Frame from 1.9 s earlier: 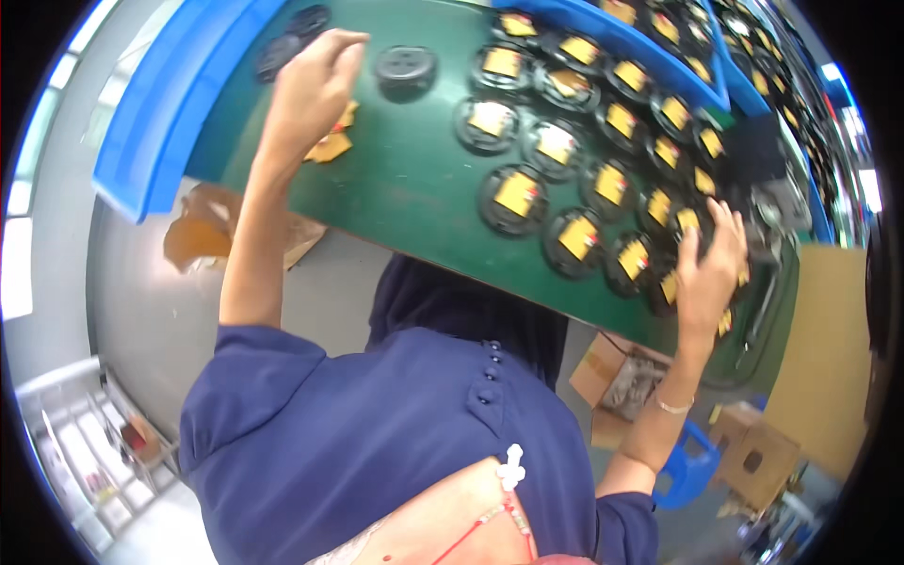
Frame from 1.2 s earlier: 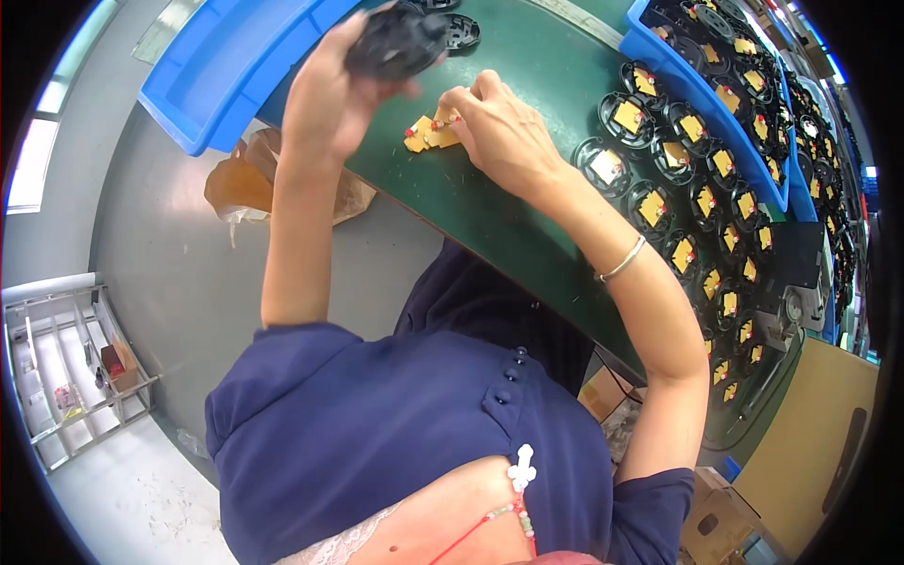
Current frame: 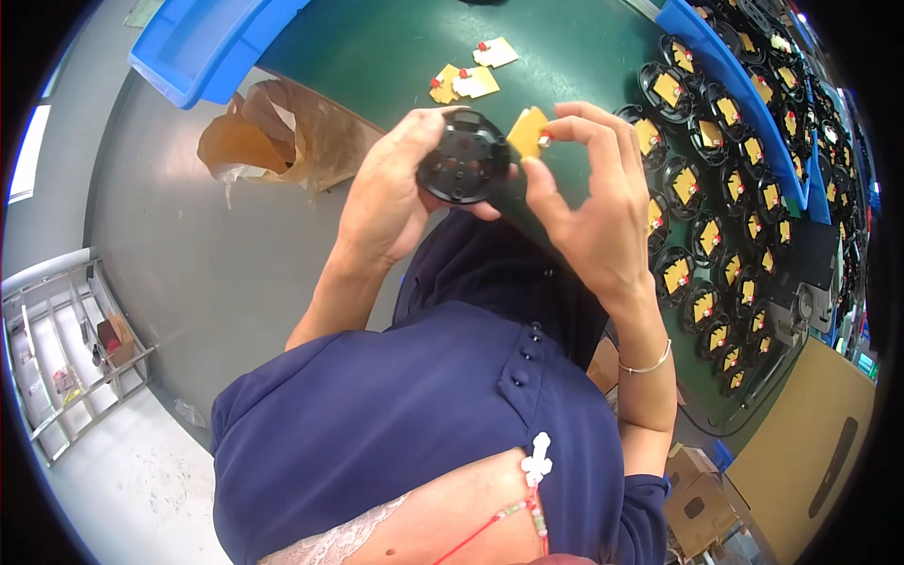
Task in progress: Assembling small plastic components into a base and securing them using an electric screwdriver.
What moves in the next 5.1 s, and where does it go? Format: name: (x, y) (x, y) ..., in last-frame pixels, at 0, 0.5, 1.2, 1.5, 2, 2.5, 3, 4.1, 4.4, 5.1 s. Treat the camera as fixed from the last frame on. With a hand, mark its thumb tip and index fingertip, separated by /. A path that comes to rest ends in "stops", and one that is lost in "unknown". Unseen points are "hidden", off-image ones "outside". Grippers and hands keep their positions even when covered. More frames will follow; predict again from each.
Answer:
round black plastic base: (463, 157) (508, 178) (573, 233) (583, 213) (618, 235) (731, 258) stops
yellow circuit board with red switch: (528, 134) (516, 174) (562, 229) (586, 208) (624, 229) (733, 256) stops
round black plastic base: outside outside outside outside outside outside outside (470, 158) (502, 179) (535, 196)
yellow circuit board with red switch: (494, 52) (494, 52) (494, 52) (494, 52) (494, 52) (494, 52) (485, 51) (540, 75) (518, 167) (543, 192)
left hand: (429, 115)/(474, 115) (515, 175)/(524, 135) (561, 230)/(603, 191) (573, 218)/(600, 169) (617, 234)/(632, 174) outside outside (432, 106)/(487, 114) (478, 122)/(523, 130) (542, 193)/(550, 152)
right hand: (531, 164)/(557, 130) (523, 199)/(540, 164) (567, 222)/(576, 204) (580, 235)/(623, 176) (612, 261)/(662, 210) (738, 262)/(762, 249) (501, 59)/(490, 46) (538, 95)/(559, 74) (527, 194)/(546, 153) (546, 220)/(567, 185)

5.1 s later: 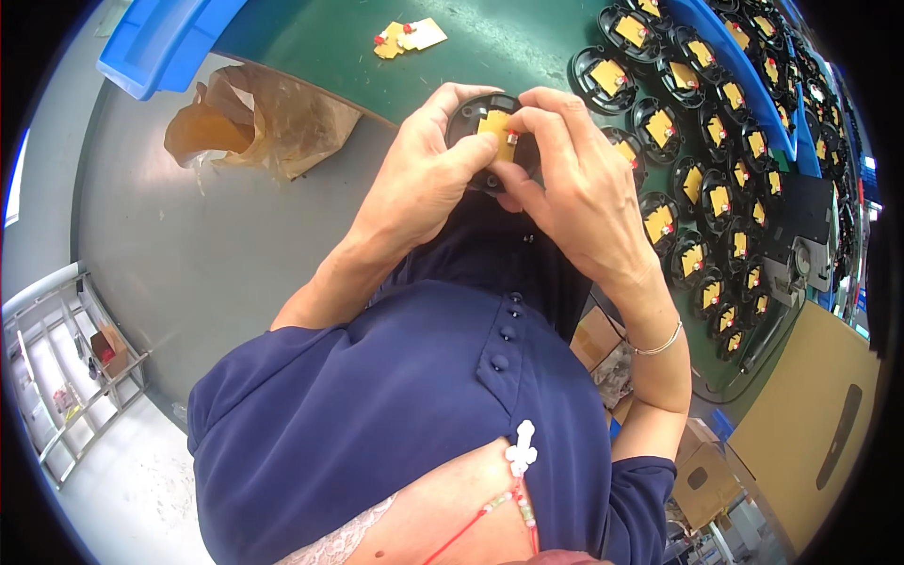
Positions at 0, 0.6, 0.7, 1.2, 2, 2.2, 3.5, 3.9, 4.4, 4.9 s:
round black plastic base: (492, 143) (540, 174) (541, 173) (558, 169) (674, 141) stops
yellow circuit board with red switch: (497, 136) (533, 175) (534, 176) (564, 162) (682, 137) (678, 140) stops
round black plastic base: outside outside outside outside outside outside (388, 115) (490, 141) (509, 175) (538, 212)
yellow circuit board with red switch: (422, 34) (422, 34) (422, 34) (422, 34) (422, 34) (422, 34) (470, 60) (509, 143) (522, 177) (533, 209)
left hand: (498, 138)/(506, 99) (537, 177)/(566, 131) (539, 174)/(568, 129) (555, 171)/(574, 126) outside outside (352, 77)/(400, 71) (459, 97)/(498, 97) (514, 177)/(518, 130) (527, 211)/(565, 165)
right hand: (506, 167)/(524, 128) (542, 160)/(567, 130) (546, 161)/(572, 129) (558, 171)/(594, 117) (678, 160)/(700, 135) (683, 147)/(703, 119) (479, 81)/(499, 60) (514, 177)/(542, 139) (532, 201)/(548, 173) (535, 200)/(550, 177)

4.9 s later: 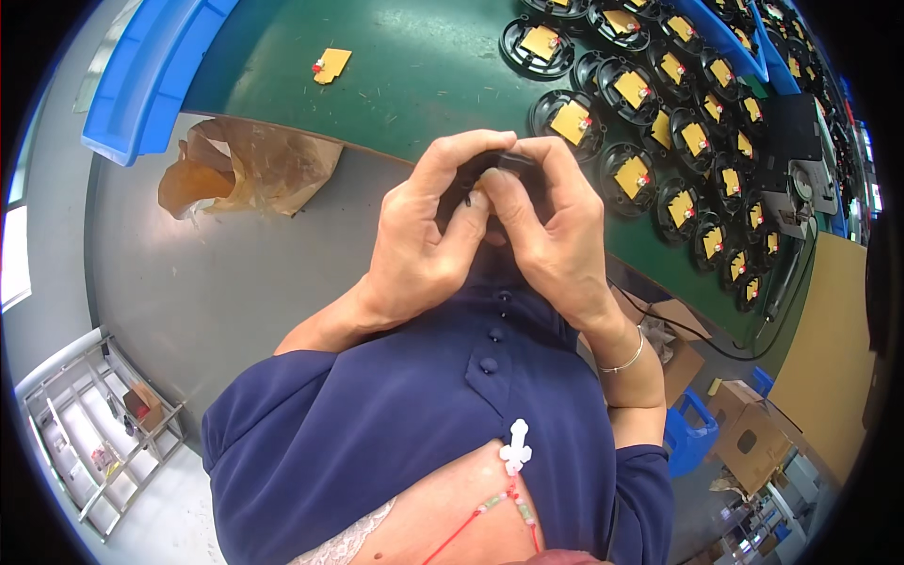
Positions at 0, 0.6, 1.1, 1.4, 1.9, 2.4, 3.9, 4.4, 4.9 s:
round black plastic base: (493, 191) (459, 159) (646, 140) (490, 111) hidden hidden (485, 85) stops
yellow circuit board with red switch: (480, 188) (463, 152) (647, 126) (487, 100) hidden hidden (489, 79) stops
round black plastic base: outside outside outside outside outside hidden (626, 217) (708, 212) (687, 221)
yellow circuit board with red switch: (332, 65) (332, 65) (332, 65) (332, 65) (350, 61) (368, 57) (715, 210) (771, 244) (729, 238)
left hand: (479, 192)/(503, 137) (459, 160)/(460, 106) (176, 149)/(173, 128) (182, 62)/(176, 48) outside unknown
right hand: (486, 180)/(499, 154) (480, 188)/(480, 108) (647, 179)/(688, 121) (521, 137)/(516, 90) (377, 88)/(354, 70) (384, 84)/(389, 54) (663, 250)/(711, 188) (742, 255)/(769, 243) (704, 256)/(734, 235)

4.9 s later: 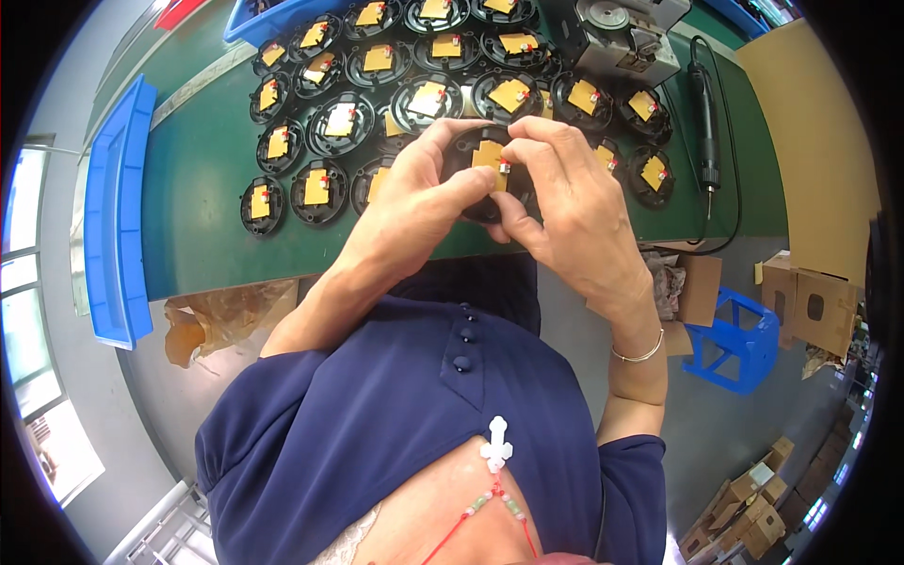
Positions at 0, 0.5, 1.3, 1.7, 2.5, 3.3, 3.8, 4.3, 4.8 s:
round black plastic base: (483, 172) (516, 191) (515, 168) (510, 152) (491, 122) (481, 127) (504, 116) (508, 118) (512, 128)
yellow circuit board with red switch: (490, 165) (517, 183) (517, 155) (520, 139) (509, 109) (490, 105) (500, 94) (489, 95) (490, 111)
black corded electric screwdriver: (705, 124) (705, 124) (705, 124) (705, 124) (714, 119) (760, 24) (715, 45) (652, 26) (663, 41)
left hand: (493, 170)/(499, 136) (510, 195)/(528, 142) (496, 175)/(521, 114) (505, 152)/(513, 101) (479, 93)/(501, 80) (444, 74)/(500, 82) (459, 63)/(518, 71) (458, 64)/(508, 72) (472, 80)/(518, 86)
right hand: (504, 196)/(515, 150) (505, 182)/(513, 164) (508, 159)/(526, 115) (530, 186)/(543, 102) (703, 123)/(719, 130) unknown

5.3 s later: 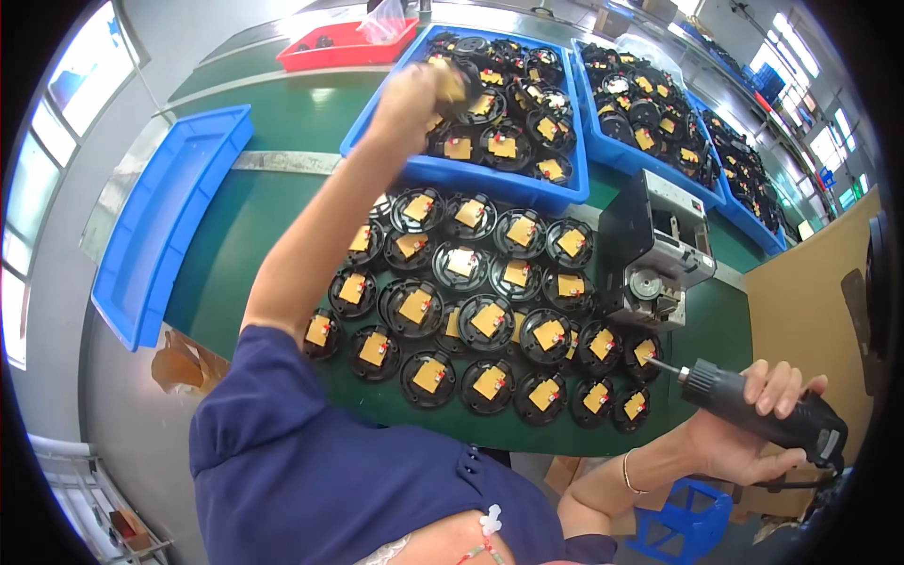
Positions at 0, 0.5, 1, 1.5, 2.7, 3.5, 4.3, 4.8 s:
black corded electric screwdriver: (763, 410) (769, 390) (717, 319) (727, 406) (770, 350) (697, 396) (667, 404) (766, 332)
left hand: (441, 64)/(450, 75) (475, 30)/(466, 34) (544, 398)/(564, 384) (587, 426)/(615, 409) (606, 421)/(611, 413) (556, 407)/(578, 385) (578, 415)/(583, 403) (567, 420)/(589, 400)
right hand: (798, 478)/(821, 369) (801, 436)/(802, 344) (783, 288)/(757, 259) (756, 418)/(733, 357) (817, 379)/(794, 290) (742, 428)/(705, 343) (693, 431)/(652, 348) (805, 332)/(788, 276)

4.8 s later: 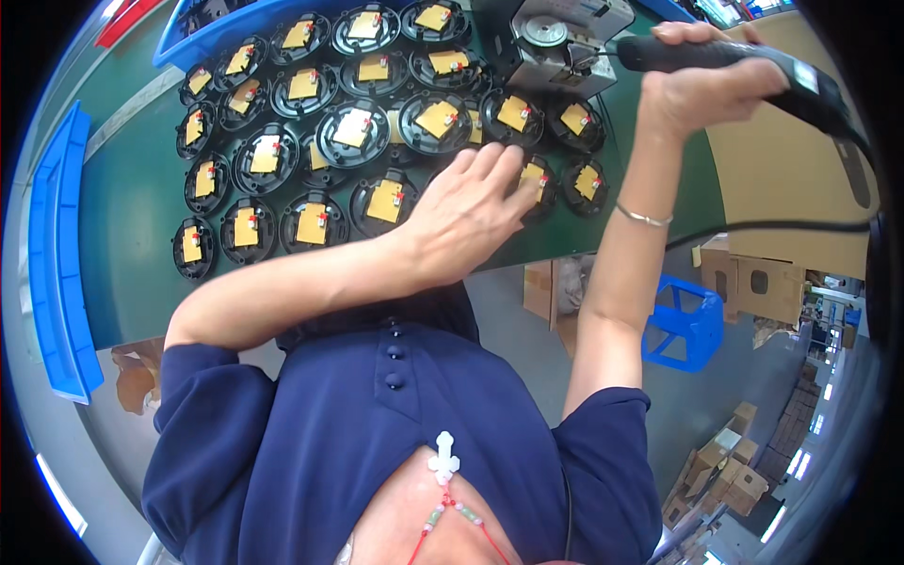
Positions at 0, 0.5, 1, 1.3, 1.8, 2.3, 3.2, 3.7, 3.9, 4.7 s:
black corded electric screwdriver: (734, 71) (659, 95) (590, 122) (600, 127) (580, 112) (719, 105) (537, 109) (474, 86) (430, 72) (703, 40)
left hand: (511, 224)/(528, 192) (423, 230)/(430, 177) (444, 235)/(451, 182) (445, 232)/(455, 181) (449, 228)/(461, 188) (447, 233)/(460, 195) (385, 245)/(375, 194) (389, 239)/(382, 195) (390, 239)/(382, 206) (310, 258)/(294, 212)
right hand: (787, 76)/(738, 23) (759, 134)/(638, 30) (692, 157)/(555, 58) (707, 178)/(567, 58) (678, 175)/(528, 77) (801, 136)/(703, 29) (684, 154)/(503, 20) (604, 108)/(418, 53) (434, 74)/(364, 112) (734, 20)/(685, 0)

